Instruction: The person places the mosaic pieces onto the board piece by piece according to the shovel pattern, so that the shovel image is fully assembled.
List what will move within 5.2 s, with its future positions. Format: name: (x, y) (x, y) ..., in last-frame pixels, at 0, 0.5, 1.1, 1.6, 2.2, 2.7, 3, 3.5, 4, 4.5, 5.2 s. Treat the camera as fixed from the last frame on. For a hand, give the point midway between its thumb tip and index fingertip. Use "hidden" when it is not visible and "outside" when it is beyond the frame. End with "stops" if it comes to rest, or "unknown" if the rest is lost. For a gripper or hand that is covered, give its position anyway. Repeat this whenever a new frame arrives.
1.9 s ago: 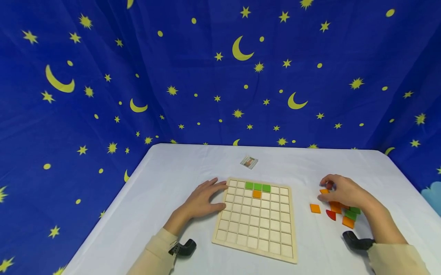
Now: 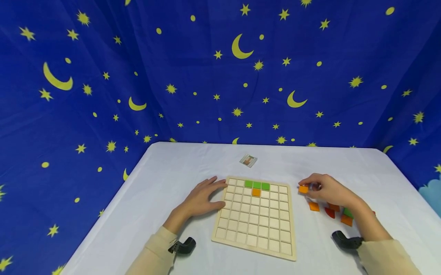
orange square tile: (303, 189) (295, 190) (283, 191) (271, 191) (258, 192) (256, 198) stops
right hand: (301, 190) (292, 191) (280, 192) (268, 191) (256, 192) (254, 199) (253, 201) (253, 201) (253, 199) (260, 195) (281, 194)

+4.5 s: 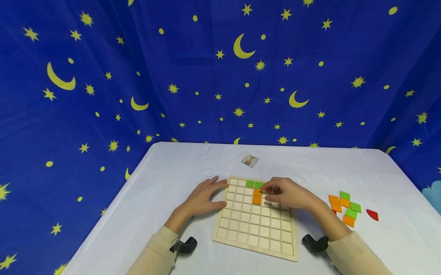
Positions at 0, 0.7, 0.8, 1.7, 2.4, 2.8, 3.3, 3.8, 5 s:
orange square tile: (334, 199) (334, 199) (334, 199) (334, 199) (332, 197) (332, 196) (333, 196) (333, 195) (316, 192)
right hand: (261, 195) (283, 195) (287, 196) (322, 195) (327, 196) (328, 197) (329, 197) (328, 197) (312, 193)

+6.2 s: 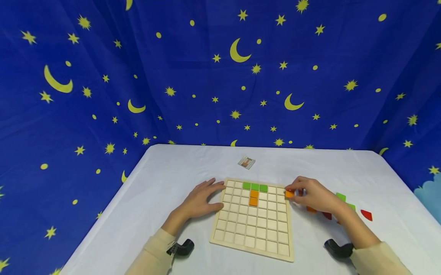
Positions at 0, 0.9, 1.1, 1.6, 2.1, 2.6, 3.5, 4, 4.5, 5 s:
orange square tile: (289, 195) (275, 195) (272, 194) (264, 195) (257, 199) (254, 204) (252, 210) stops
right hand: (287, 195) (272, 195) (268, 195) (261, 195) (253, 200) (251, 205) (249, 210) (252, 207) (275, 197) (294, 201)

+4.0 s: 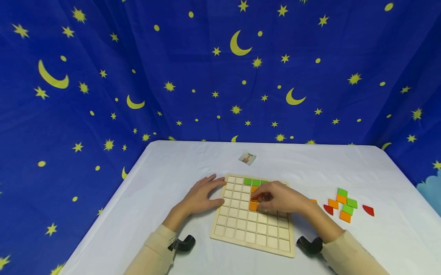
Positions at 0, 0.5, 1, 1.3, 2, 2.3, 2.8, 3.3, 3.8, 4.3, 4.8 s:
orange square tile: (333, 204) (333, 204) (333, 204) (333, 204) (333, 204) (334, 203) (328, 202) (317, 201) (306, 202) (300, 203) (294, 202)
right hand: (253, 203) (277, 194) (295, 198) (306, 197) (325, 203) (328, 205) (324, 204) (313, 203) (304, 204) (298, 204) (290, 204)

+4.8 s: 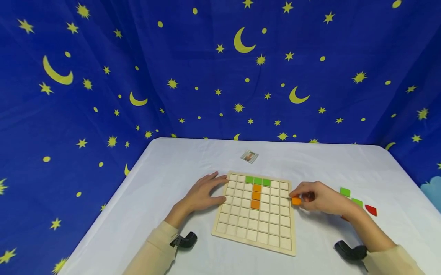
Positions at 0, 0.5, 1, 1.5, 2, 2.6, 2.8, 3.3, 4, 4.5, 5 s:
orange square tile: (296, 201) (288, 202) (279, 202) (269, 203) (263, 206) (254, 214) stops
right hand: (292, 202) (285, 202) (276, 203) (265, 204) (259, 207) (250, 216) (250, 216) (251, 216) (276, 207) (299, 205) (309, 201)

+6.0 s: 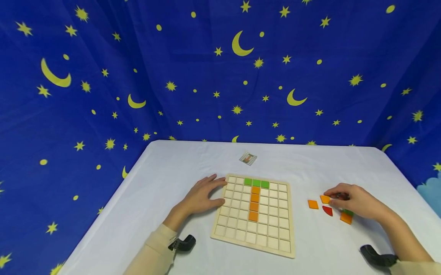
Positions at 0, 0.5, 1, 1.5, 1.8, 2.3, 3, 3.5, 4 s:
orange square tile: (325, 199) (325, 199) (318, 198) (306, 201) (300, 203) (291, 203) (279, 205) (271, 209) (266, 213)
right hand: (325, 199) (323, 201) (316, 200) (304, 203) (297, 205) (289, 205) (277, 206) (269, 210) (265, 214)

